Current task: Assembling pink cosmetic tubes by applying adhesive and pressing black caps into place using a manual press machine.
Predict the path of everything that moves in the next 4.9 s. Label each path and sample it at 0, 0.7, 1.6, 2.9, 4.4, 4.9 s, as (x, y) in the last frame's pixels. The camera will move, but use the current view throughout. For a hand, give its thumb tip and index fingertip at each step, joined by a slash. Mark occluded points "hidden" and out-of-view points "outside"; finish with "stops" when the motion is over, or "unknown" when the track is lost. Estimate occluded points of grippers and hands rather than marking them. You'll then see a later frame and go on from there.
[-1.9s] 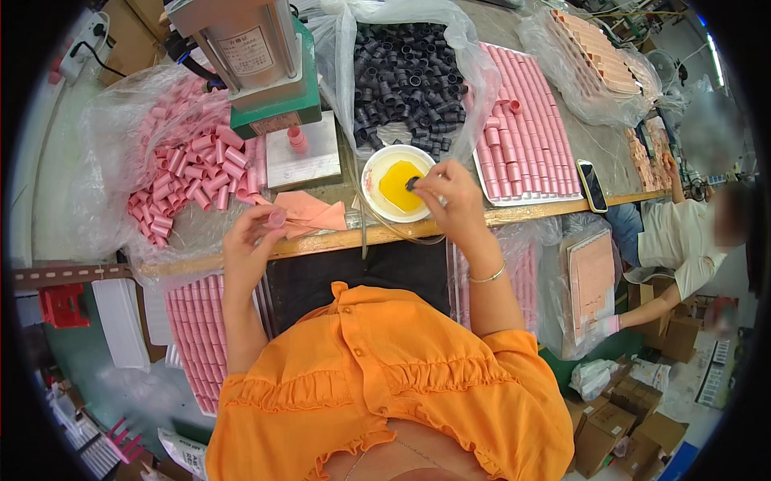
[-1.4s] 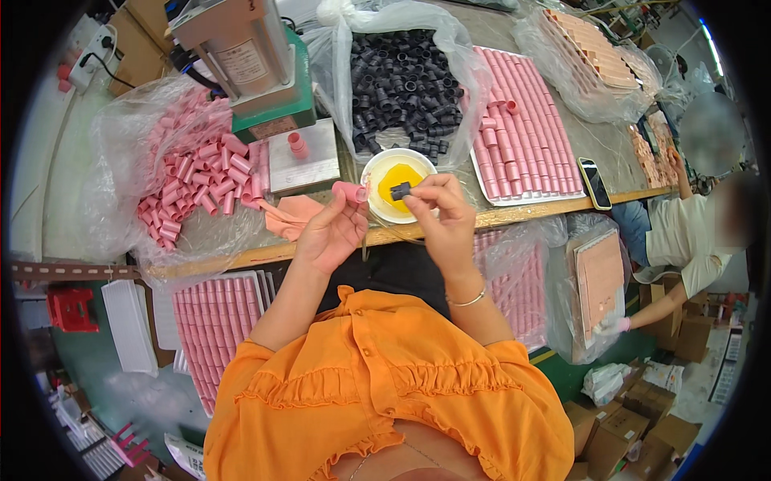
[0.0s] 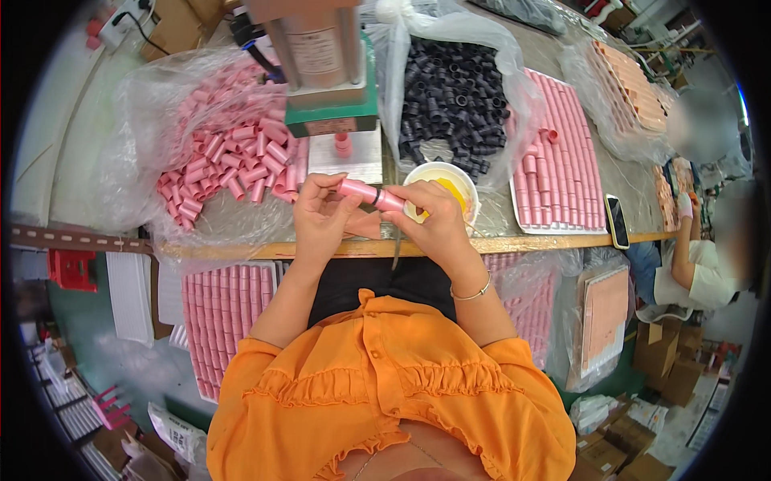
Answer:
pink tube: (357, 190) (298, 165) (336, 200) (365, 222) (320, 149) (323, 216)
pink tube: hidden hidden hidden (389, 211) (352, 144) (355, 215)
left hand: (354, 195)/(342, 178) (302, 177)/(300, 153) (341, 204)/(335, 189) (384, 225)/(388, 203) (334, 156)/(327, 138) (349, 224)/(334, 211)
right hand: (388, 216)/(393, 192) (347, 162)/(355, 134) (426, 192)/(435, 181) (413, 219)/(420, 211) (350, 156)/(355, 135) (361, 212)/(367, 184)

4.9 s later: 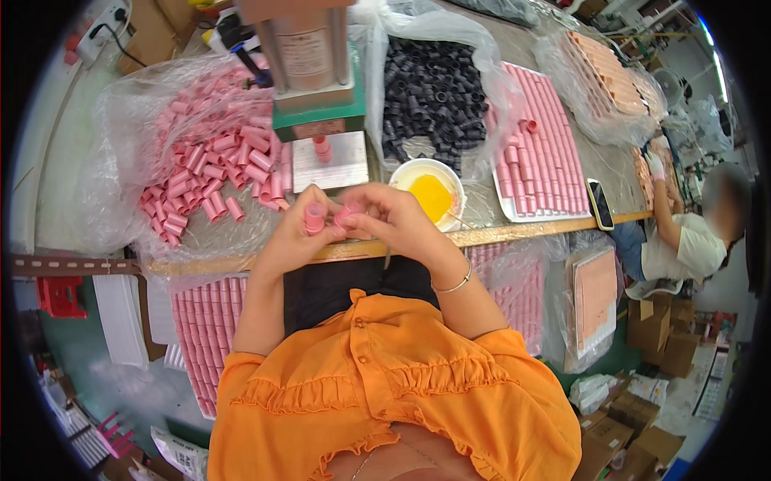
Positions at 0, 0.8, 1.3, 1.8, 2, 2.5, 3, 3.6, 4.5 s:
pink tube: (314, 219) hidden hidden (327, 225) (331, 218) (355, 228) (343, 219) (309, 214) (297, 253)
pink tube: (347, 216) hidden hidden (337, 209) (343, 204) (363, 212) (350, 203) (323, 198) (312, 241)
pink tube: hidden hidden hidden (359, 209) (369, 204) (373, 208) (361, 196) (340, 195) (335, 235)
black plastic insert: hidden (455, 143) (445, 168) (422, 200) (412, 205) (381, 202) (372, 192) hidden hidden
short pink cap: hidden hidden hidden hidden hidden hidden (516, 176) (358, 196) hidden
left hand: (341, 225)/(325, 214) (237, 206)/(235, 196) (232, 223)/(236, 214) (365, 218)/(346, 202) (377, 216)/(357, 202) (378, 218)/(368, 203) (364, 213)/(354, 195) (340, 203)/(327, 188) (329, 251)/(317, 231)
right hand: (353, 213)/(357, 184) (455, 141)/(456, 139) (453, 171)/(454, 167) (428, 207)/(429, 202) (420, 212)/(423, 206) (441, 196)/(447, 185) (505, 176)/(515, 176) (366, 210)/(363, 191) (340, 243)/(334, 221)

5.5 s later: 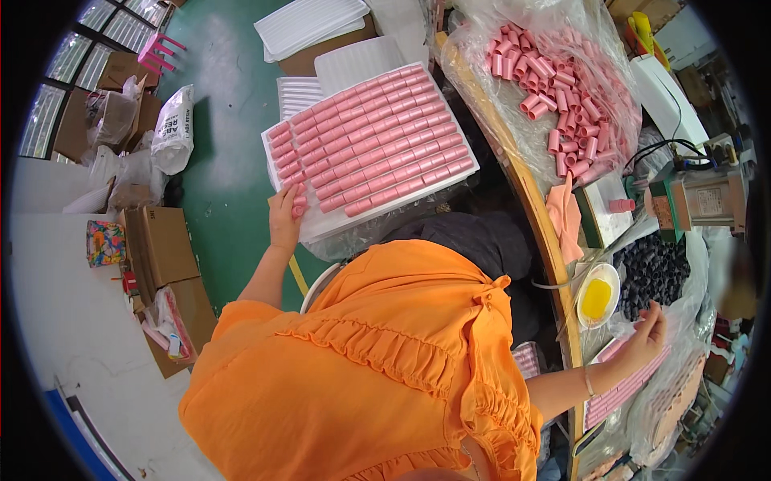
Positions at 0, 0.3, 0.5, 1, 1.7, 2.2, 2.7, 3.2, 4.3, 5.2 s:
pink tube: hidden hidden hidden hidden (563, 150) (594, 269) (588, 253) (593, 247) (590, 258) (528, 109)
black plastic insert: hidden hidden hidden hidden (590, 305) (611, 285) (594, 262) (598, 264) hidden hidden
short pink cap: hidden hidden hidden hidden hidden hidden hidden (601, 277) (595, 261) hidden
left hand: (298, 208)/(298, 188) (309, 202)/(288, 181) (290, 182)/(271, 172) (520, 102)/(515, 87) (553, 157)/(566, 147) (583, 273)/(600, 269) (582, 258)/(596, 253) (585, 244)/(601, 246) (579, 260)/(594, 242) (534, 134)/(531, 116)
right hand: (652, 308)/(648, 302) (636, 304)/(642, 300) (627, 303)/(635, 303) (633, 322)/(640, 321) (587, 309)/(591, 309) (606, 293)/(610, 294) (595, 351)/(601, 364) (592, 278)/(608, 277) (595, 259)/(601, 258) (622, 312)/(623, 315)

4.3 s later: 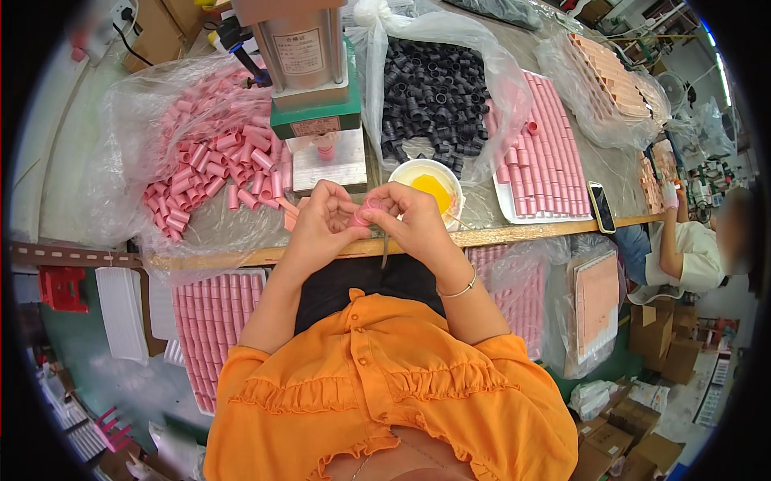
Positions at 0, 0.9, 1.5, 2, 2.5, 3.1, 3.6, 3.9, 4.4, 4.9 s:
pink tube: (363, 216) (219, 209) (323, 217) (347, 216) (341, 214) (299, 181) (272, 212) (283, 259) (263, 412) hidden
pink tube: hidden (234, 200) (350, 202) (366, 203) (361, 195) (367, 175) (299, 201) (312, 256) hidden hidden
black plastic insert: hidden (467, 154) (401, 200) (378, 198) (378, 196) hidden hidden hidden hidden hidden
short pink cap: hidden hidden hidden hidden (432, 198) (370, 172) hidden hidden hidden hidden
left hand: (362, 227)/(350, 201) (243, 210)/(226, 207) (349, 212)/(329, 213) (366, 217)/(350, 214) (353, 208)/(338, 208) (336, 182)/(313, 172) (299, 216)/(289, 205) (314, 274)/(296, 260) (279, 412)/(262, 413) (289, 401)/(276, 405)
right hand: (362, 216)/(367, 203) (463, 156)/(469, 153) (407, 212)/(413, 210) (485, 179)/(496, 178) (437, 205)/(446, 192) (361, 190)/(360, 176) (338, 188)/(344, 149) (319, 254)/(314, 241) (292, 360)/(280, 339) (299, 366)/(287, 349)

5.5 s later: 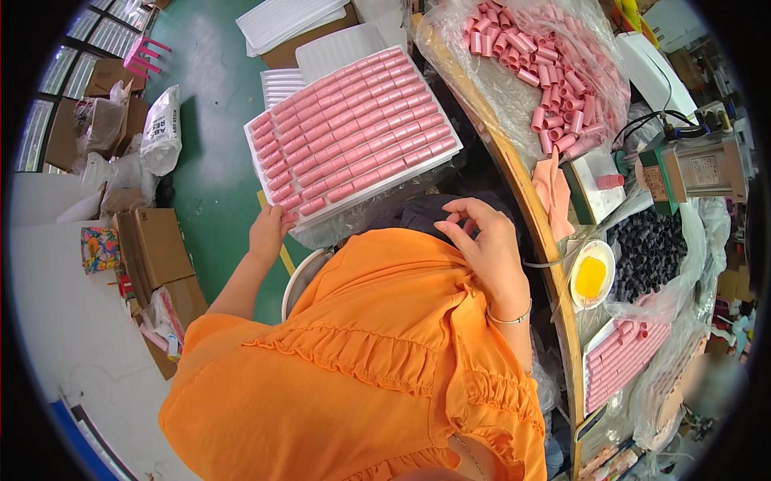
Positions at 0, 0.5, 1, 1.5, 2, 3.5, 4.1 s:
white ribbed plastic tray: (657, 77) (657, 77) (657, 77) (657, 77) (684, 84) (671, 63) (671, 63)
black power cable: hidden hidden (685, 83) (685, 83) (685, 83) (664, 64) (630, 40)
left hand: (293, 226)/(284, 212) (297, 211)/(291, 188) (585, 71)/(593, 62) (631, 53)/(612, 37) (645, 28)/(642, 26) (644, 78)/(653, 68) (605, 61)/(611, 55)
right hand: (440, 227)/(452, 212) (463, 213)/(475, 202) (559, 247)/(566, 243) (600, 286)/(600, 288) (595, 285)/(599, 286) (664, 131)/(681, 102) (656, 120)/(670, 85)

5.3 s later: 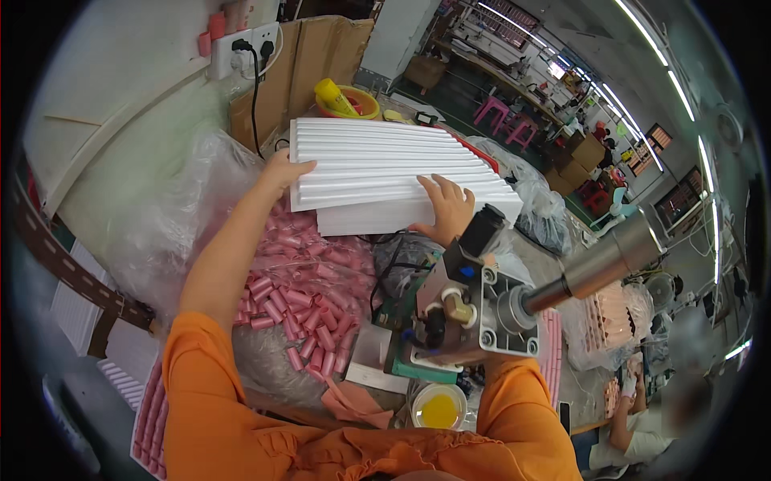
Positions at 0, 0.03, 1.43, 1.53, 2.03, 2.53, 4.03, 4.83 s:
white ribbed plastic tray: (392, 162) (390, 160) (420, 160) (426, 137) (204, 79) (117, 412) (188, 428) (185, 412)
left hand: (301, 147)/(301, 150) (304, 153)/(299, 148) (384, 165)/(385, 154) (373, 138)/(375, 128) (84, 206)/(81, 160) unknown
right hand: (417, 225)/(423, 183) (421, 224)/(428, 183) (437, 209)/(448, 188) (430, 211)/(441, 188) (473, 267)/(488, 250) (530, 389)/(530, 383) (490, 422)/(492, 420) (478, 364)/(482, 360)

